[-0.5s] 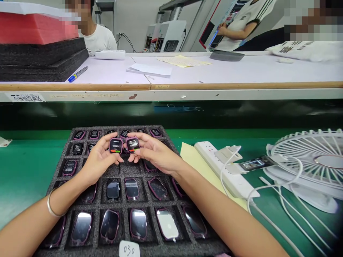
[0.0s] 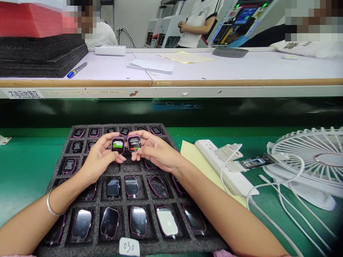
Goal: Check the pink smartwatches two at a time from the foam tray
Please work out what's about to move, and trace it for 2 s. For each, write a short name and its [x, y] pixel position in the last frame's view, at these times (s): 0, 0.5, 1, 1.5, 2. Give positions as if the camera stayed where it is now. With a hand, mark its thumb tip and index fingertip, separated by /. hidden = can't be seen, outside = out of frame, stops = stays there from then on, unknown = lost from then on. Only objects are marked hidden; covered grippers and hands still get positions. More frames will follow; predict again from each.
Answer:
left hand: [122, 152]/[119, 135] [120, 150]/[118, 136] [123, 150]/[122, 139] [121, 152]/[121, 138] [116, 148]/[117, 134]
right hand: [135, 152]/[130, 136] [135, 151]/[130, 136] [132, 147]/[130, 138] [135, 154]/[130, 137] [135, 139]/[128, 134]

